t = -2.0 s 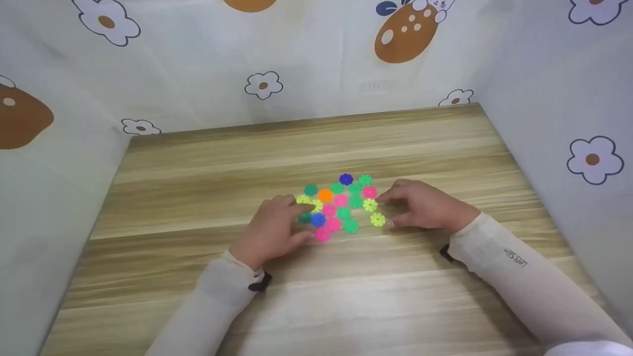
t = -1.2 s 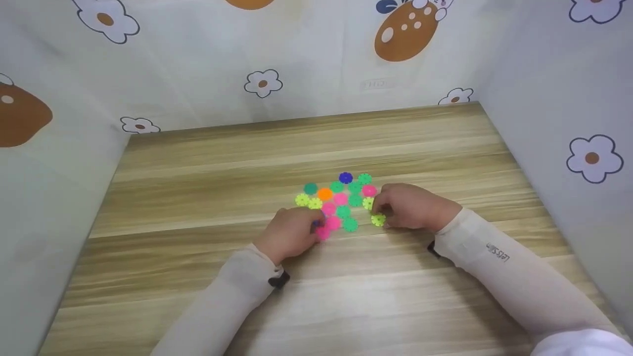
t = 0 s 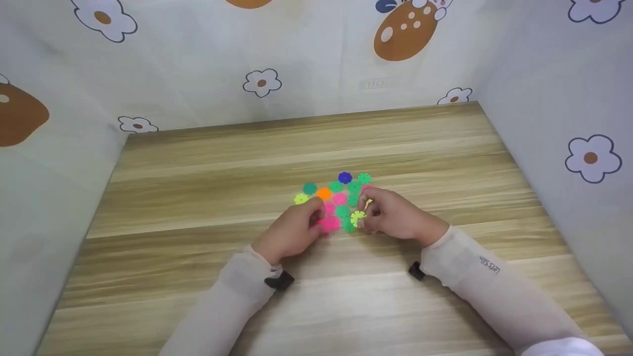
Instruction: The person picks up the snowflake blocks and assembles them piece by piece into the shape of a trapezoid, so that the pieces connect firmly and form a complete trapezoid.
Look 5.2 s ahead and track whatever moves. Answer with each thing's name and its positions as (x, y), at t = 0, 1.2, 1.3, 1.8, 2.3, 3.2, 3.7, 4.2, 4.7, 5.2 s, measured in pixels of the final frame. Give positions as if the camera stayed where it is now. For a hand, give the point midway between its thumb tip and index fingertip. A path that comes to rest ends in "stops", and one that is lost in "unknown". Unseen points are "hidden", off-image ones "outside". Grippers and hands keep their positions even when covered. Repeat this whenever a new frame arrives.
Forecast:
pink snowflake block: (325, 223) (329, 212) (329, 212) (330, 213) (329, 212) (325, 211) (326, 211) (326, 210) (328, 210) (321, 207)
yellow snowflake block: (358, 218) (344, 213) (344, 214) (344, 217) (343, 215) (338, 208) (339, 209) (339, 209) (340, 213) (333, 206)
green snowflake block: (348, 225) (348, 225) (348, 225) (348, 225) (348, 225) (354, 229) (353, 226) (354, 205) (350, 209) (345, 202)
left hand: (320, 225) (324, 218) (323, 218) (324, 222) (324, 219) (319, 215) (320, 215) (319, 214) (321, 216) (316, 212)
right hand: (356, 221) (341, 217) (341, 218) (342, 222) (340, 217) (350, 234) (352, 227) (350, 207) (349, 210) (356, 197)

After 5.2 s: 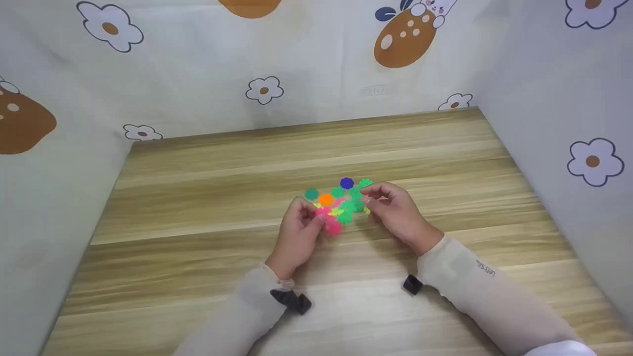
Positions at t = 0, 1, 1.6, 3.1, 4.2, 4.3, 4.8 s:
pink snowflake block: (323, 213) (324, 214) (324, 213) (322, 214) (317, 218) (316, 221) (312, 220)
green snowflake block: (347, 207) (349, 208) (348, 209) (346, 210) (343, 214) (340, 216) (336, 213)
yellow snowflake block: (367, 210) (377, 222) (364, 206) (359, 208) (355, 212) (352, 214) (348, 209)
right hand: (358, 202) (372, 228) (360, 209) (354, 210) (348, 213) (347, 215) (367, 203)

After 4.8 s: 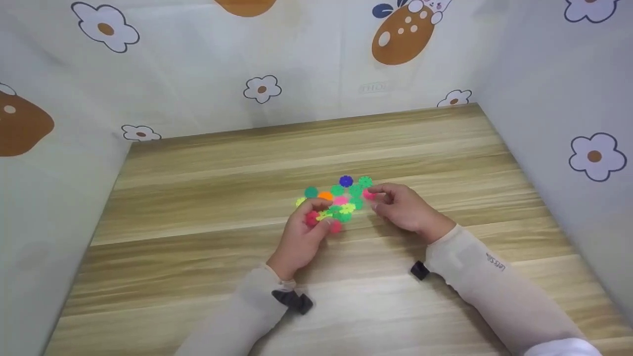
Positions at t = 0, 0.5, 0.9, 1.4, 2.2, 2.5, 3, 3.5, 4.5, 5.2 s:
pink snowflake block: (312, 219) (312, 218) (312, 218) (312, 217) (311, 218) (313, 219) (313, 219) (304, 208) (322, 198) (325, 200)
green snowflake block: (335, 212) (335, 212) (335, 212) (335, 212) (335, 212) (337, 213) (336, 214) (329, 213) (325, 226) (323, 224)
yellow snowflake block: (347, 208) (346, 209) (347, 209) (347, 209) (348, 210) (349, 211) (349, 212) (342, 217) (321, 239) (320, 241)
pink snowflake block: (369, 195) (370, 207) (374, 219) (367, 205) (363, 204) (362, 205) (359, 208) (353, 219) (321, 248) (319, 250)
green snowflake block: (365, 182) (365, 182) (365, 182) (365, 182) (365, 182) (365, 182) (365, 182) (365, 182) (362, 185) (370, 206)
left hand: (328, 215) (327, 215) (327, 215) (327, 216) (327, 215) (329, 216) (327, 216) (316, 205) (319, 200) (323, 203)
right hand: (366, 201) (369, 211) (372, 223) (365, 209) (358, 207) (357, 208) (357, 210) (353, 220) (362, 199) (368, 211)

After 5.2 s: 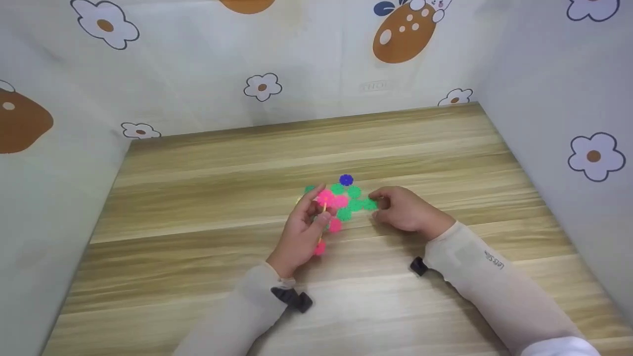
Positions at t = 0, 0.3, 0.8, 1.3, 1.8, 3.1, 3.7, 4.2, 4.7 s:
pink snowflake block: (325, 199) (327, 199) (330, 202) (337, 205) (339, 209) (331, 203) (333, 205) stops
yellow snowflake block: (324, 208) (325, 209) (328, 211) (332, 215) (334, 219) (328, 211) (330, 214) stops
green snowflake block: (370, 205) (375, 220) (366, 213) (356, 202) (354, 208) (344, 198) (347, 201) stops
green snowflake block: (356, 205) (356, 205) (356, 205) hidden hidden (362, 214) (372, 221) (363, 200) (363, 200)
left hand: (323, 201) (325, 202) (329, 204) (334, 208) (338, 213) (329, 205) (331, 207) stops
right hand: (368, 209) (372, 225) (361, 214) (351, 204) (349, 211) (359, 216) (369, 224) (361, 202) (359, 200)

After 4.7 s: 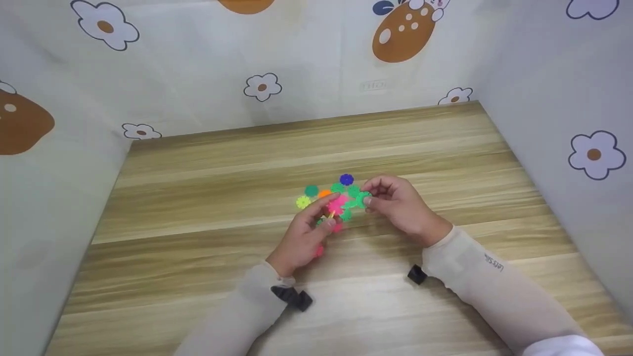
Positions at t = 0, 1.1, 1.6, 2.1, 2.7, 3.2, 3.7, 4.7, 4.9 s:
pink snowflake block: (335, 207) (336, 207) (336, 207) (336, 208) (337, 208) (338, 209) (333, 199) (368, 199) (369, 200)
yellow snowflake block: (331, 216) (333, 216) (332, 216) (331, 216) (331, 217) (333, 218) (329, 210) (374, 208) (376, 208)
green snowflake block: (320, 222) (321, 222) (321, 222) (320, 222) (320, 222) (323, 222) (321, 219) (380, 219) (382, 219)
pink snowflake block: (318, 251) (319, 249) (320, 249) (320, 250) hidden hidden hidden (389, 244) (392, 241)
green snowflake block: (350, 204) (351, 204) (350, 204) (351, 204) (352, 204) (351, 206) (344, 194) (359, 196) (360, 196)
green snowflake block: (363, 200) (365, 199) (365, 199) (367, 198) (365, 199) (362, 203) (353, 188) stops
left hand: (335, 208) (336, 209) (336, 209) (336, 211) (338, 212) (338, 213) (333, 206) (322, 216) (320, 223)

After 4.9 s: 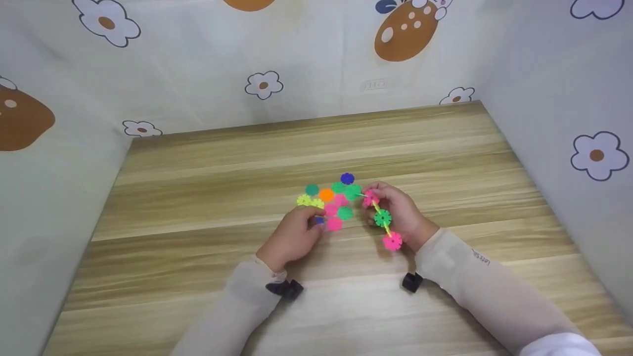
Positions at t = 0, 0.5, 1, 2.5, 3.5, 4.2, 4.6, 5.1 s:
pink snowflake block: (370, 199) (368, 202) (365, 203) (362, 210) (362, 213) (361, 212) (368, 202) (369, 201)
green snowflake block: (383, 219) (380, 222) (379, 225) (379, 230) (379, 233) (377, 233) (382, 224) (383, 223)
yellow snowflake block: (388, 230) (386, 234) (385, 234) (388, 240) (388, 242) (385, 243) (389, 235) (389, 234)
pink snowflake block: (393, 240) (390, 245) (390, 245) (394, 249) (394, 252) (390, 253) (393, 245) (393, 244)
green snowflake block: (361, 195) (359, 197) (355, 201) (352, 212) (352, 214) (351, 213) (358, 200) (360, 198)
green snowflake block: (352, 192) (348, 195) (345, 200) (340, 214) (340, 216) (339, 215) (347, 200) (349, 198)
blue snowflake block: (319, 220) (318, 227) (318, 236) (328, 215) (329, 217) (328, 215) (333, 200) (336, 197)
left hand: (321, 222) (316, 227) (317, 238) (321, 219) (324, 223) (324, 222) (316, 208) (331, 240)
right hand: (365, 196) (357, 201) (354, 207) (349, 217) (348, 220) (347, 219) (356, 206) (358, 204)

